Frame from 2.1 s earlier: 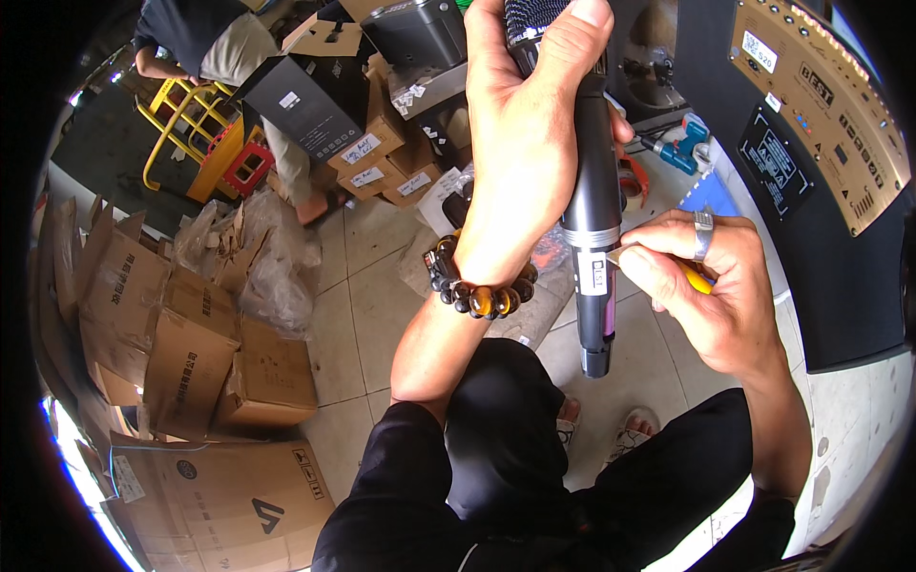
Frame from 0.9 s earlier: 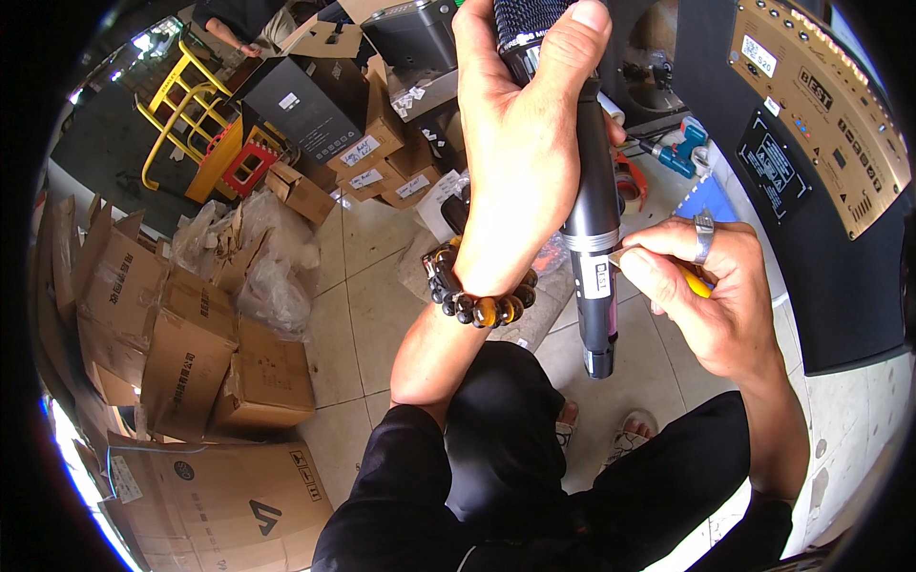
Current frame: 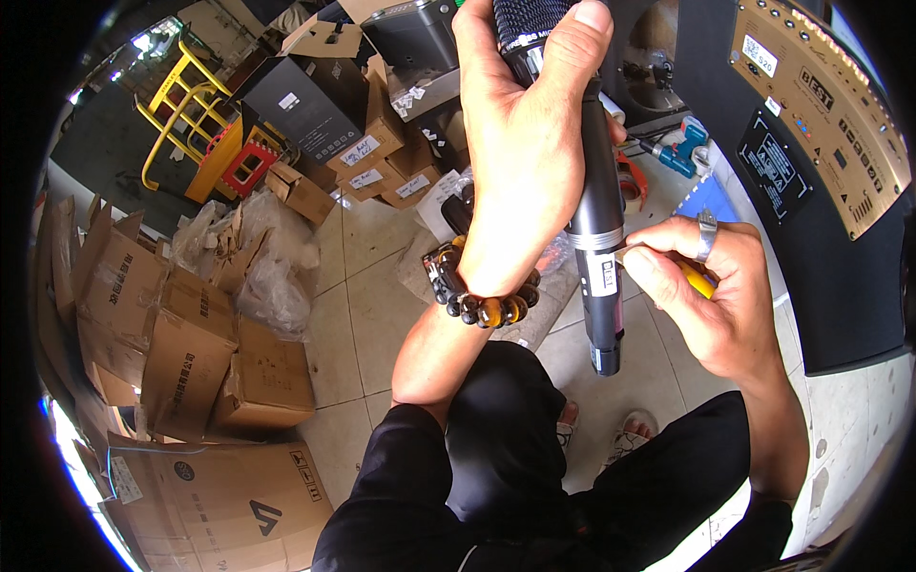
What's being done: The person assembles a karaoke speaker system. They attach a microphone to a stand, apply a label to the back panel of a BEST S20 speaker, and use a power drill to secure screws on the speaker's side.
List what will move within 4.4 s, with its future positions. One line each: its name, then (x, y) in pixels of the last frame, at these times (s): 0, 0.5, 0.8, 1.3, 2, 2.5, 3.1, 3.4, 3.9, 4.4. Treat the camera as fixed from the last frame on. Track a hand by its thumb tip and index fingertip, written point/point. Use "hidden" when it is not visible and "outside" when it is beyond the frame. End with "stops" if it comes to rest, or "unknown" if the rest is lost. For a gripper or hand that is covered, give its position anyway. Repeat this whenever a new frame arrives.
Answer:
black wireless microphone: (597, 179) (596, 174) (594, 172) (599, 176) (598, 177) (593, 176) (633, 188) (666, 192) (721, 174) (727, 170)
yellow utility knife: (694, 276) (694, 271) (695, 264) (688, 277) (684, 271) (686, 274) (686, 297) (710, 286) (749, 264) (752, 259)
small white label sticker: (603, 273) (603, 273) (603, 273) (603, 273) (603, 273) (603, 273) (603, 273) (603, 273) (706, 240) (705, 238)
left hand: (594, 14)/outside (589, 10)/outside (582, 6)/outside (595, 12)/outside (594, 9)/outside (582, 4)/outside (620, 36)/(601, 38) (669, 71)/(595, 14) (696, 237)/(718, 200) (707, 229)/(713, 205)
right hand: (636, 258)/(630, 256) (636, 258)/(638, 251) (639, 246)/(642, 241) (626, 257)/(639, 244) (621, 262)/(643, 244) (645, 259)/(657, 247) (657, 207)/(641, 220) (676, 190)/(666, 217) (734, 154)/(716, 178) (738, 152)/(720, 176)

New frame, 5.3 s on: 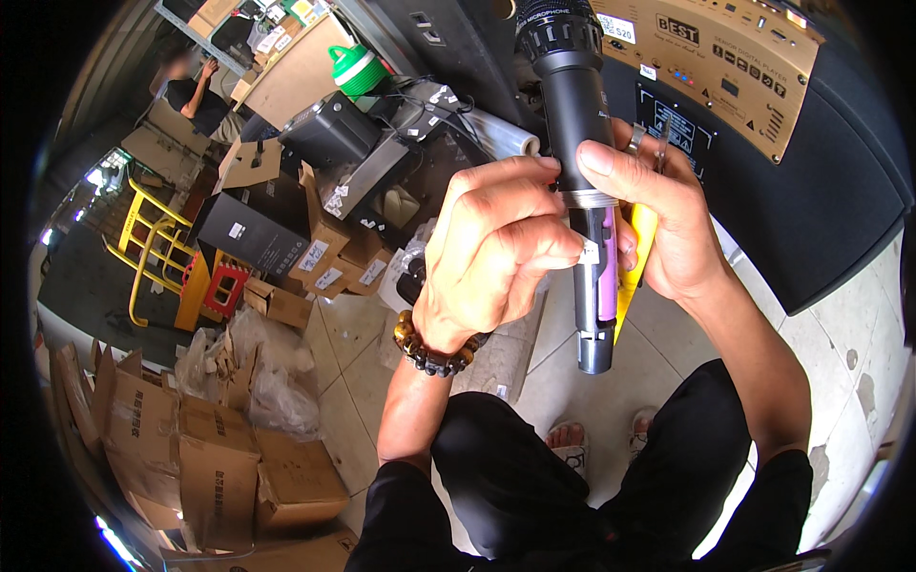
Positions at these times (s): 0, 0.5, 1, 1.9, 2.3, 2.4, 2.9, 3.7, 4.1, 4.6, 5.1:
black wireless microphone: (582, 169) (590, 159) (594, 153) (588, 151) (595, 147) (594, 147) (597, 153) (559, 186) (502, 267) (459, 276) (452, 250)
yellow utility knife: (638, 246) (643, 238) (648, 234) (660, 222) (651, 216) (649, 213) (642, 210) (626, 239) (589, 301) (627, 283) (654, 232)
small white label sticker: (588, 252) (585, 246) (582, 249) (333, 201) (343, 191) (344, 190) (343, 191) hidden hidden hidden hidden
left hand: (579, 252)/(571, 234) (583, 246)/(555, 239) (580, 258)/(548, 247) (336, 208)/(333, 209) (346, 193)/(341, 191) (347, 192)/(341, 190) (343, 188)/(330, 183) (378, 191)/(373, 198) (488, 181)/(483, 180) (430, 238)/(412, 224) (558, 85)/(548, 86)
right hand: (591, 150)/(586, 175) (595, 136)/(591, 166) (604, 126)/(597, 162) (635, 133)/(607, 147) (630, 149)/(612, 149) (626, 149)/(610, 149) (620, 153)/(608, 152) (586, 190)/(580, 185) (518, 257)/(528, 268) (573, 228)/(586, 236) (647, 149)/(629, 155)

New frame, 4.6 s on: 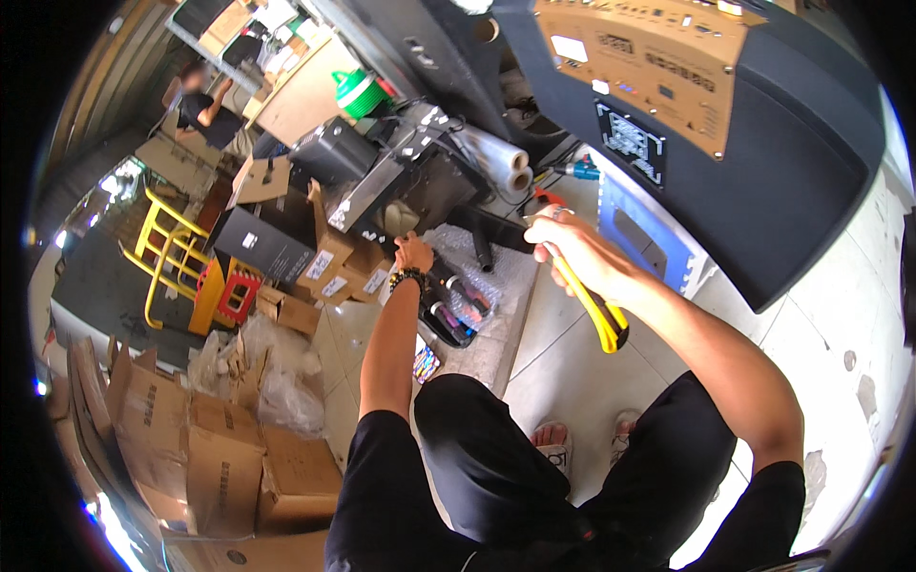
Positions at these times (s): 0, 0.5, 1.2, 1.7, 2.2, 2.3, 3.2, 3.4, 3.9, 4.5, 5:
black wireless microphone: (451, 282) (442, 260) stops
yellow utility knife: (581, 283) (593, 234) (757, 330) (794, 286) (779, 209) (728, 138) (644, 74) (650, 75) (674, 101) stops
large black speaker with gold panel: (666, 114) (666, 114) (680, 122) (671, 105) (663, 102) (649, 89) stops
left hand: (428, 247)/(412, 234) (532, 103)/(525, 104) (500, 28)/(525, 38) (492, 53)/(518, 62) (503, 88)/(499, 95) (546, 109)/(541, 110) (640, 110)/(602, 93) (647, 114)/(606, 94) stops
right hand: (528, 235)/(543, 241) (582, 160)/(571, 166) (737, 318)/(730, 324) (795, 264)/(793, 269) (782, 180)/(784, 190) (712, 116)/(713, 114) (632, 80)/(631, 66) (637, 81)/(637, 66) (656, 99)/(664, 86) stops

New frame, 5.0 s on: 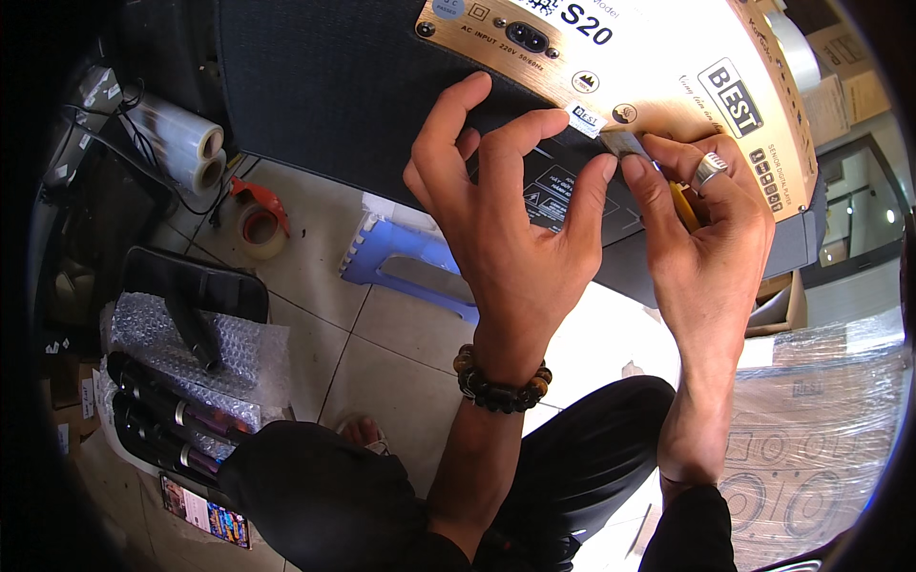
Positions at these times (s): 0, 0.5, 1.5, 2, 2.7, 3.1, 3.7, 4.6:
yellow utility knife: (677, 194) (677, 196) (677, 196) (673, 195) (673, 191) (672, 191) (674, 193) (708, 297)
small white label sticker: (585, 119) (585, 119) (585, 119) (585, 119) (585, 119) (579, 117) (579, 116) (558, 113)
right hand: (638, 162)/(648, 144) (637, 166)/(646, 146) (640, 163)/(651, 145) (636, 161)/(644, 143) (641, 162)/(646, 146) (637, 161)/(645, 142) (643, 162)/(652, 140) (680, 276)/(688, 267)

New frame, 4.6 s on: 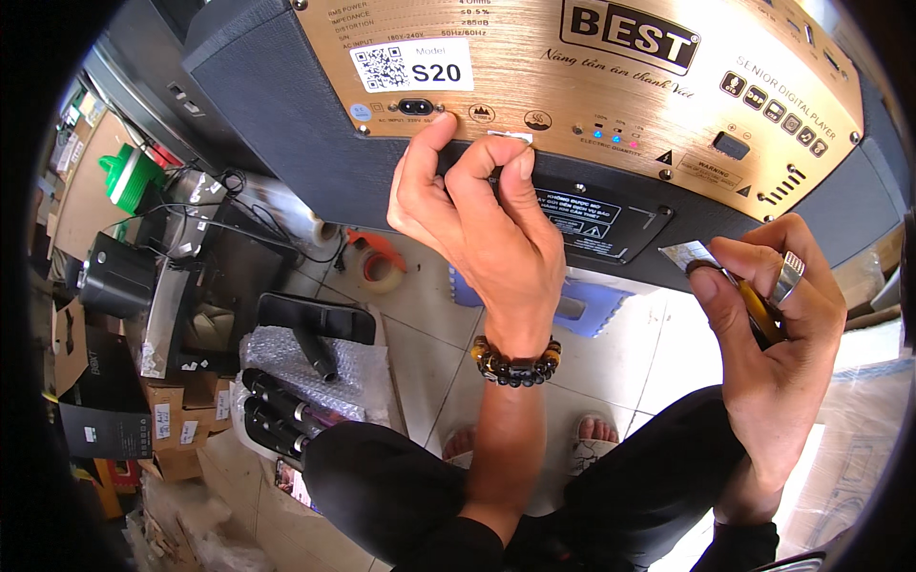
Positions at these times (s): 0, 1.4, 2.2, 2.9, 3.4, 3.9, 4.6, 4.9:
left hand: (522, 151)/(503, 147) (518, 152)/(501, 146) (518, 151)/(498, 147) (514, 148)/(490, 144) (489, 165)/(474, 143) (518, 157)/(495, 154) (515, 161)/(495, 159) (513, 164)/(492, 161)
right hand: (707, 274)/(716, 262) (693, 273)/(704, 267) stops

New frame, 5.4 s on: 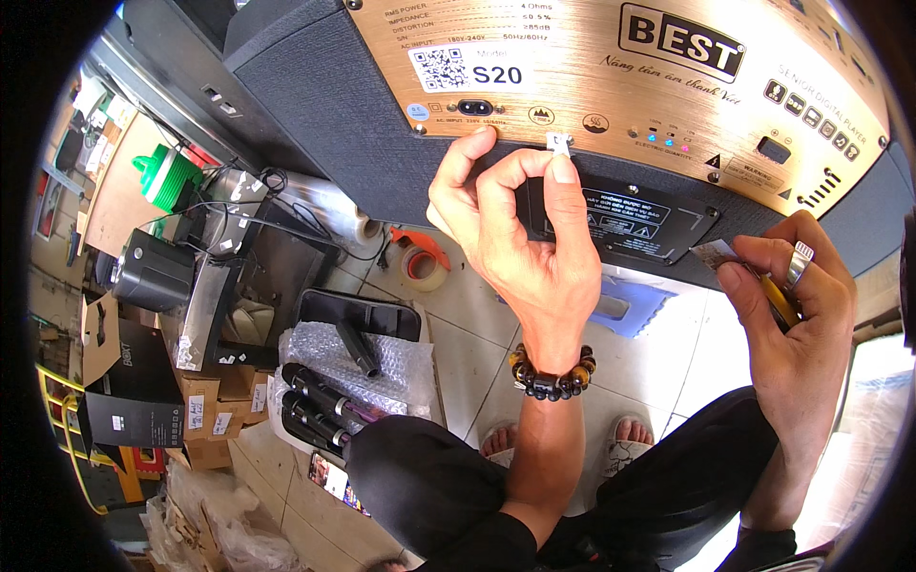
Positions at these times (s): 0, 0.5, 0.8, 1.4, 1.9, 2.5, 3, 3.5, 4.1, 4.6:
small white label sticker: (558, 143) (562, 145) (562, 146) (564, 151) (560, 141) (565, 147) (562, 154) (564, 164) (578, 161) (582, 164)
left hand: (562, 163)/(544, 159) (565, 166)/(548, 160) (565, 166)/(548, 162) (559, 175)/(540, 169) (560, 152)/(543, 163) (556, 160)/(545, 169) (559, 170)/(549, 175) (553, 180)/(545, 184) (549, 161)/(551, 175) (566, 171)/(568, 173)

